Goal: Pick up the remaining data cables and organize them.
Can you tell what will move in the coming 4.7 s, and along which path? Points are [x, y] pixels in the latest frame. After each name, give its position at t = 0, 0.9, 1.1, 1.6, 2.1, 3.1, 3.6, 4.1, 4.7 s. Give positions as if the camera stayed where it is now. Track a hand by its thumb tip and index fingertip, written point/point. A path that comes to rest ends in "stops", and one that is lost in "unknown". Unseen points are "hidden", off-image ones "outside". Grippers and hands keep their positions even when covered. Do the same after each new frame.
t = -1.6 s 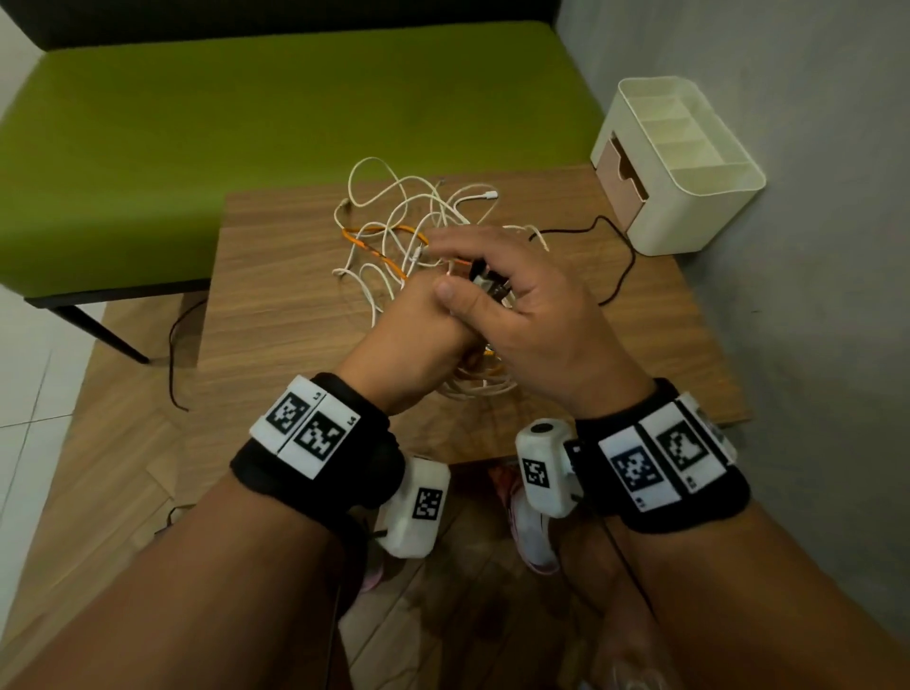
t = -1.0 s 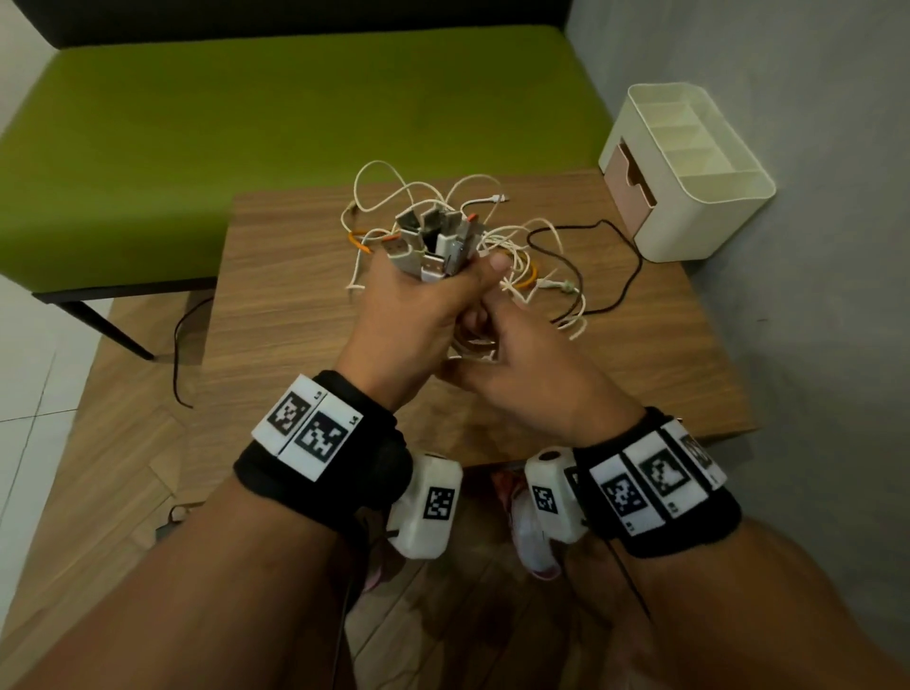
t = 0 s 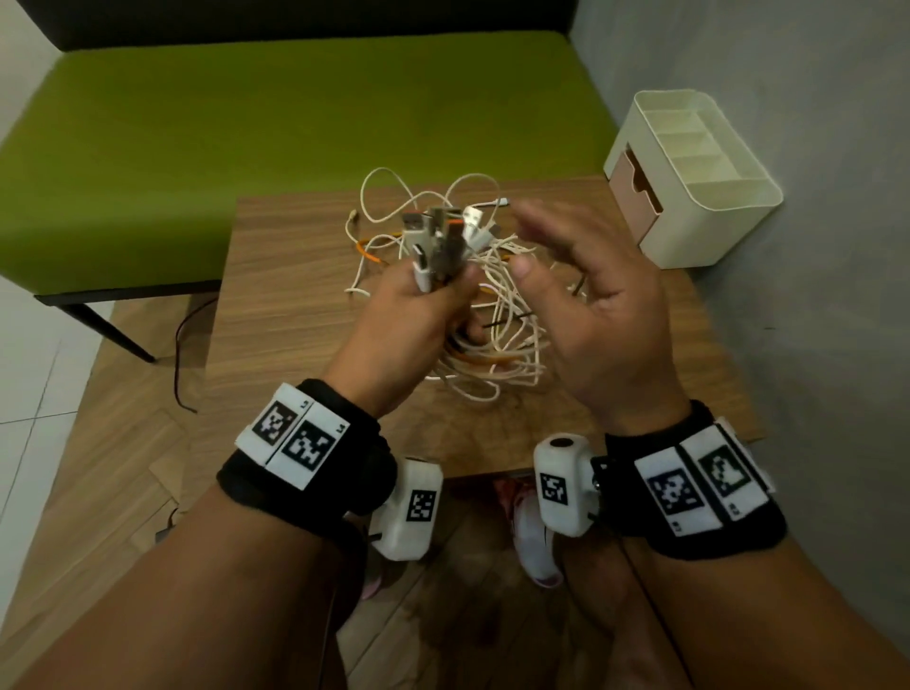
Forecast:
bundle of data cables: [455, 263] [489, 279] [487, 290] [475, 300] [467, 275] [406, 285] [427, 295] [430, 296] [432, 269]
left hand: [479, 271]/[479, 289] [525, 304]/[516, 323] [533, 319]/[512, 339] [524, 327]/[516, 338] [514, 297]/[511, 298] [381, 256]/[369, 269] [447, 310]/[479, 316] [461, 346]/[464, 320] [434, 302]/[413, 307]
right hand: [522, 259]/[522, 204] [532, 235]/[518, 199] [529, 246]/[483, 234] [499, 271]/[461, 259] [504, 288]/[489, 198] [445, 314]/[439, 297] [449, 311]/[474, 273] [445, 301]/[456, 277] [492, 282]/[484, 276]

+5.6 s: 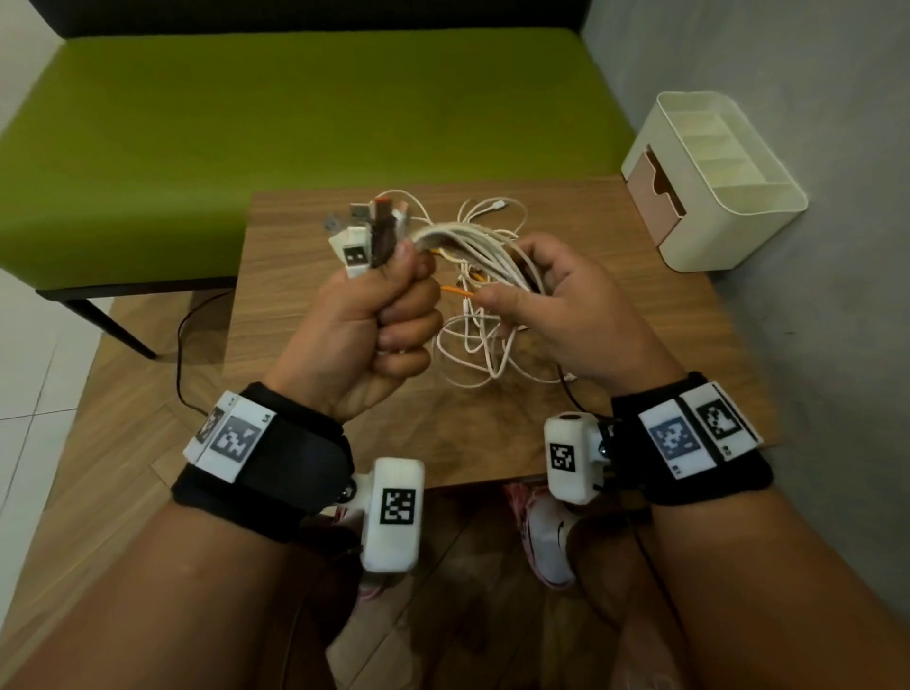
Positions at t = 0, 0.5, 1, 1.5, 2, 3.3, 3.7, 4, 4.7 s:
bundle of data cables: [448, 245] [440, 245] [457, 254] [448, 253] [402, 293] [414, 294] [399, 301] [392, 297] [419, 297]
left hand: [421, 244]/[420, 279] [434, 263]/[461, 260] [465, 274]/[483, 254] [476, 269]/[481, 271] [398, 228]/[398, 220] [411, 229]/[417, 225] [394, 223]/[412, 212] [377, 223]/[382, 222] [404, 236]/[414, 234]
right hand: [475, 286]/[481, 267] [478, 262]/[458, 253] [479, 264]/[464, 265] [467, 317]/[466, 212] [457, 346]/[469, 251] [426, 354]/[446, 219] [513, 311]/[516, 293] [485, 349]/[515, 241] [461, 280]/[470, 287]

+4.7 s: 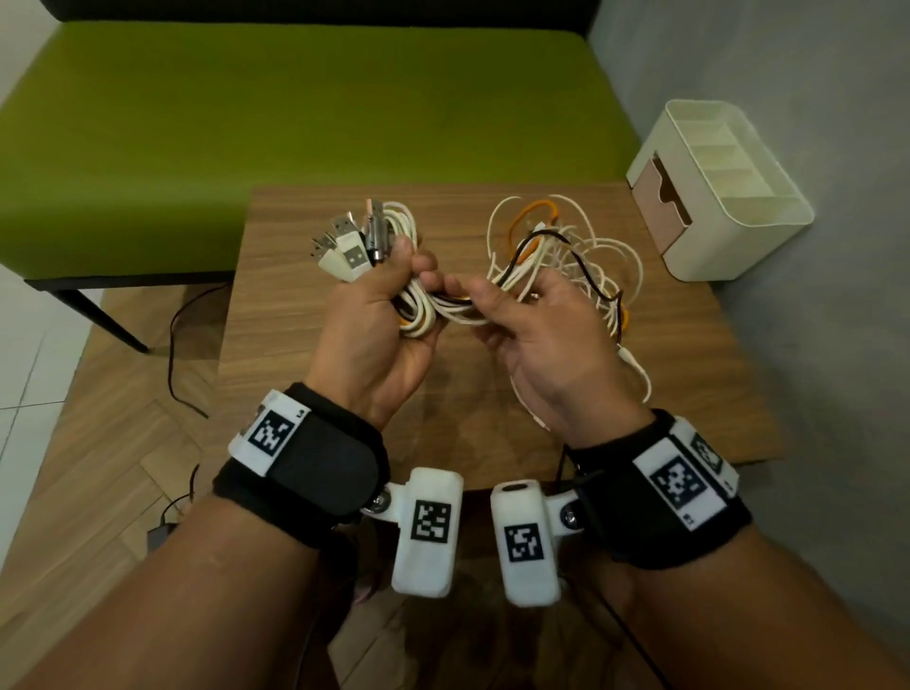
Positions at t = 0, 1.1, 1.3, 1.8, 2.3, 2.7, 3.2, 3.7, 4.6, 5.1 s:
bundle of data cables: [424, 302] [472, 280] [479, 283] [472, 296] [469, 300] [471, 307] [465, 309] [466, 318] [418, 256] [461, 285]
left hand: [411, 239]/[422, 238] [482, 296]/[495, 282] [485, 300]/[496, 291] [504, 320]/[508, 305] [507, 335]/[515, 298] [499, 351]/[504, 332] [477, 358]/[474, 337] [481, 371]/[485, 355] [437, 276]/[429, 281] [481, 306]/[498, 278]
right hand: [468, 286]/[475, 292] [488, 281]/[484, 240] [505, 280]/[490, 263] [489, 301]/[496, 296] [489, 299]/[489, 290] [498, 333]/[476, 247] [525, 290]/[539, 302] [467, 353]/[460, 274] [491, 287]/[488, 309] [512, 259]/[483, 306]

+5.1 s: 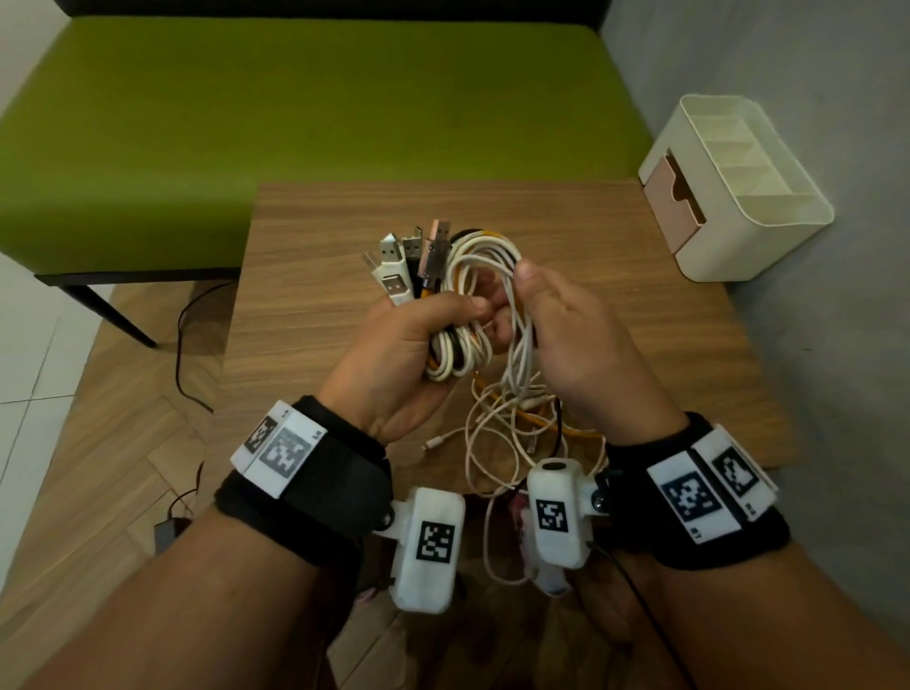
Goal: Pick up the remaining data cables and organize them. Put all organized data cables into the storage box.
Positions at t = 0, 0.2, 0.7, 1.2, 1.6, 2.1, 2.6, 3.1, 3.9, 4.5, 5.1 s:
bundle of data cables: [469, 285] [469, 286] [468, 293] [456, 273] [466, 278] [490, 286] [511, 311] [503, 466] [449, 514] [417, 605] [479, 652]
left hand: [489, 307]/[507, 277] [488, 306]/[502, 276] [497, 319]/[527, 296] [484, 291]/[494, 273] [498, 289]/[517, 291] [532, 295]/[527, 279] [558, 268]/[560, 270] [565, 375]/[570, 379] [478, 471]/[471, 521] [454, 533]/[442, 604] [551, 597]/[535, 652]
right hand: [521, 258]/[491, 306] [510, 267]/[475, 296] [479, 297]/[458, 328] [515, 309]/[478, 298] [504, 309]/[495, 316] [515, 311]/[511, 340] [515, 411]/[514, 339] [671, 667]/[601, 534] outside/[566, 578] outside outside/[474, 592]

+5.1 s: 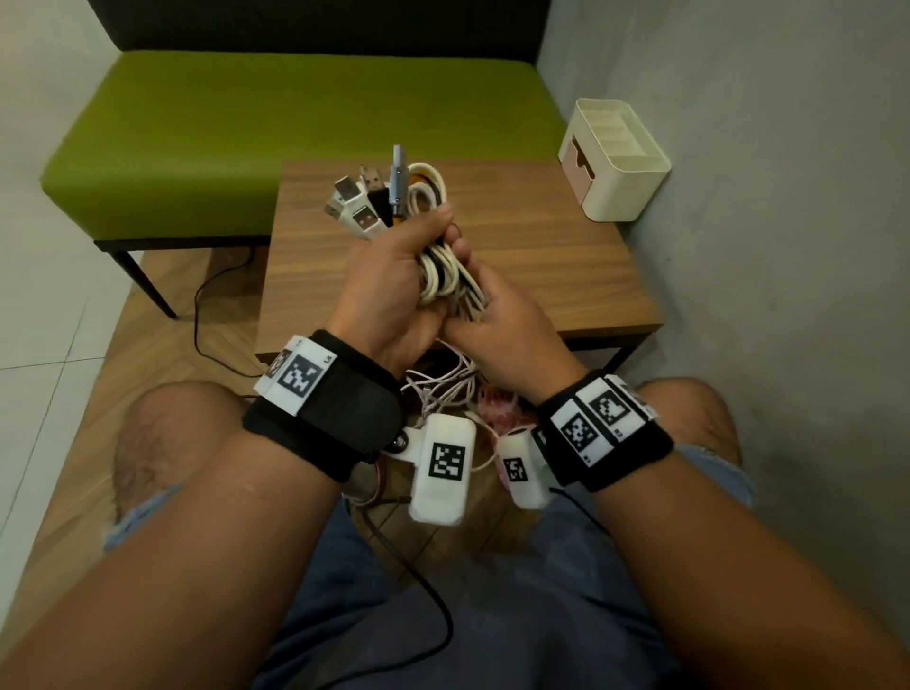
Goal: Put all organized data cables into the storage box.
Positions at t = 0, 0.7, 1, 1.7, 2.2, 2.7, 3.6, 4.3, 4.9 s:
bundle of data cables: [431, 260] [379, 244] [405, 256] [401, 276] [394, 281] [410, 303] [424, 307] stops
left hand: [453, 213]/[445, 217] [393, 190]/[386, 190] [424, 202]/[416, 211] [420, 232]/[405, 237] [414, 253]/[400, 252] [427, 274]/[420, 281] [453, 289]/[467, 284] [454, 300]/[460, 297] [452, 330]/[444, 327]
right hand: [431, 320]/[431, 266] [466, 340]/[480, 223] [420, 321]/[412, 227] [445, 364]/[452, 306] [452, 291]/[456, 309] [462, 293]/[486, 276] [455, 286]/[434, 271] [474, 274]/[461, 277] [449, 305]/[434, 296]

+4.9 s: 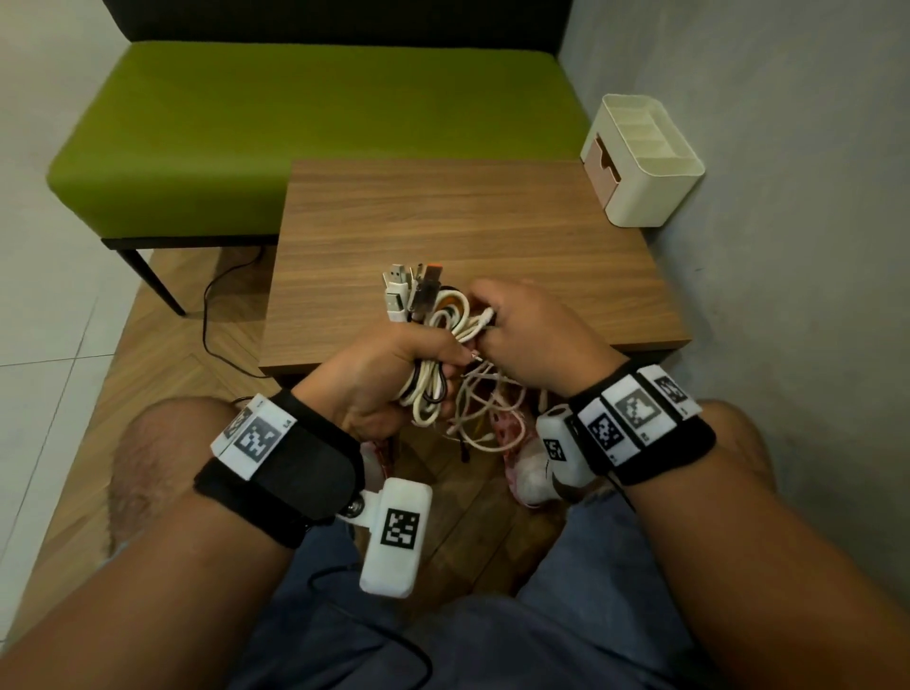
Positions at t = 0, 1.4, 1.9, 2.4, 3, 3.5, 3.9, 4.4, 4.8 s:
bundle of data cables: [434, 334] [440, 317] [445, 317] [449, 320] [430, 294] [411, 281] [408, 282] [389, 279] [404, 280]
left hand: [468, 361]/[458, 357] [464, 302]/[472, 290] [479, 320]/[486, 298] [484, 328]/[493, 306] [472, 292]/[477, 295] [438, 264]/[436, 265] [439, 267]/[431, 265] [414, 258]/[409, 257] [428, 246]/[428, 251]
right hand: [464, 329]/[448, 319] [496, 254]/[462, 283] [479, 261]/[458, 252] [475, 259]/[459, 253] [439, 298]/[476, 254] [469, 379]/[473, 302] [455, 327]/[455, 313] [465, 328]/[479, 292] [424, 348]/[423, 330]

